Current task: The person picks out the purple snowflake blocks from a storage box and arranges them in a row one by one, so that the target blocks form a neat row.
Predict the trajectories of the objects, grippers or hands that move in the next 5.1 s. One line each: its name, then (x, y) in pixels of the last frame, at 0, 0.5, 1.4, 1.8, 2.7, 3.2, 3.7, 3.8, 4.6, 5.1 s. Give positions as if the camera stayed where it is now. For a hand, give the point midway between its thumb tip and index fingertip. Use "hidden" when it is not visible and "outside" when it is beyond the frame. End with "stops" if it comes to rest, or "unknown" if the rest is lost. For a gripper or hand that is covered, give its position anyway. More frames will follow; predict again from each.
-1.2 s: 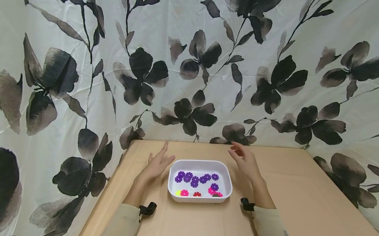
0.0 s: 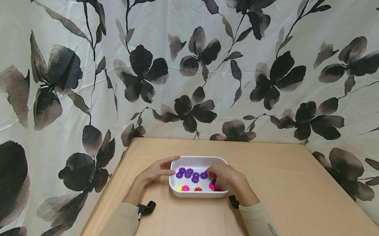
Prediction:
purple snowflake block: (214, 181) (211, 168) (236, 163) (234, 167) stops
purple snowflake block: (215, 172) (215, 172) (215, 172) (215, 172) (215, 172) (215, 172) (215, 172) (215, 172) (214, 171) (214, 161)
right hand: (213, 184) (211, 170) (235, 163) (234, 168) (227, 154) (210, 169) (210, 173) (210, 173) (212, 176) (212, 161)

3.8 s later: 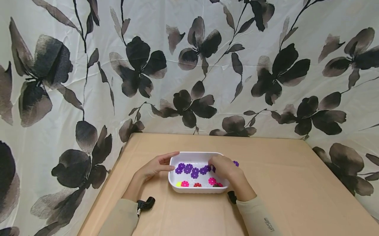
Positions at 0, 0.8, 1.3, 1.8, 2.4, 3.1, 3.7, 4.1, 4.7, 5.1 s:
purple snowflake block: (214, 168) (214, 168) (214, 158) (227, 152) (242, 157) (243, 166) stops
right hand: (210, 170) (212, 173) (212, 158) (226, 151) (242, 156) (243, 165) (237, 153) (219, 149) (205, 166) (206, 170)

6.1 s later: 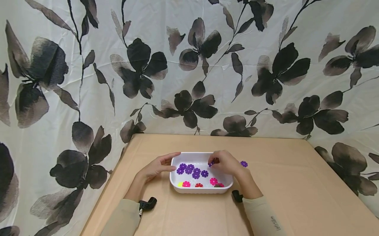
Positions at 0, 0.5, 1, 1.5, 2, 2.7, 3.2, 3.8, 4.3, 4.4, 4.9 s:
purple snowflake block: (211, 164) (227, 152) (245, 154) (251, 160) (251, 162) stops
right hand: (209, 166) (226, 153) (246, 153) (251, 160) (251, 162) (239, 142) (213, 152) (203, 167) (202, 174) stops

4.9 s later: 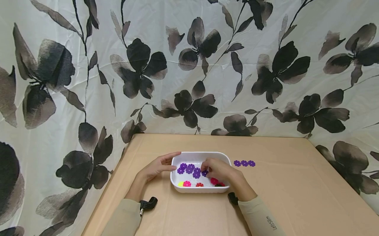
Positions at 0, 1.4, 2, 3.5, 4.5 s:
purple snowflake block: (205, 173) (238, 146) (258, 152) (258, 164) (258, 164)
right hand: (203, 175) (238, 146) (258, 153) (251, 151) (204, 156)

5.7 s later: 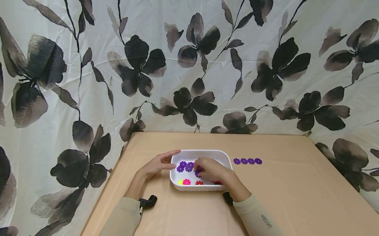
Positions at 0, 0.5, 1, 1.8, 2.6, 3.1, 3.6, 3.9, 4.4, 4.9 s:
purple snowflake block: (199, 169) (200, 165) (224, 145) (260, 148) (265, 160) stops
right hand: (195, 175) (198, 166) (223, 145) (261, 147) (266, 158) (268, 160) (252, 143) (232, 140) (207, 150) (196, 165)

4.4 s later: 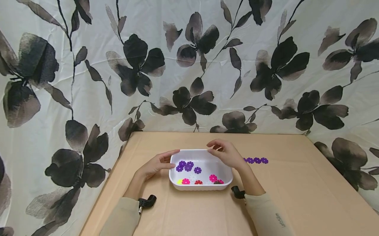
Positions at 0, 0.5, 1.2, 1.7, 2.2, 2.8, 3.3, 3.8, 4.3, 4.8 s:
purple snowflake block: (198, 170) (198, 170) (199, 171) (200, 171) (200, 171) (211, 153) (239, 140) (261, 143) (271, 156) (271, 160)
right hand: (207, 150) (195, 165) (196, 173) (197, 174) (197, 173) (210, 154) (239, 139) (263, 142) (272, 156) (273, 159)

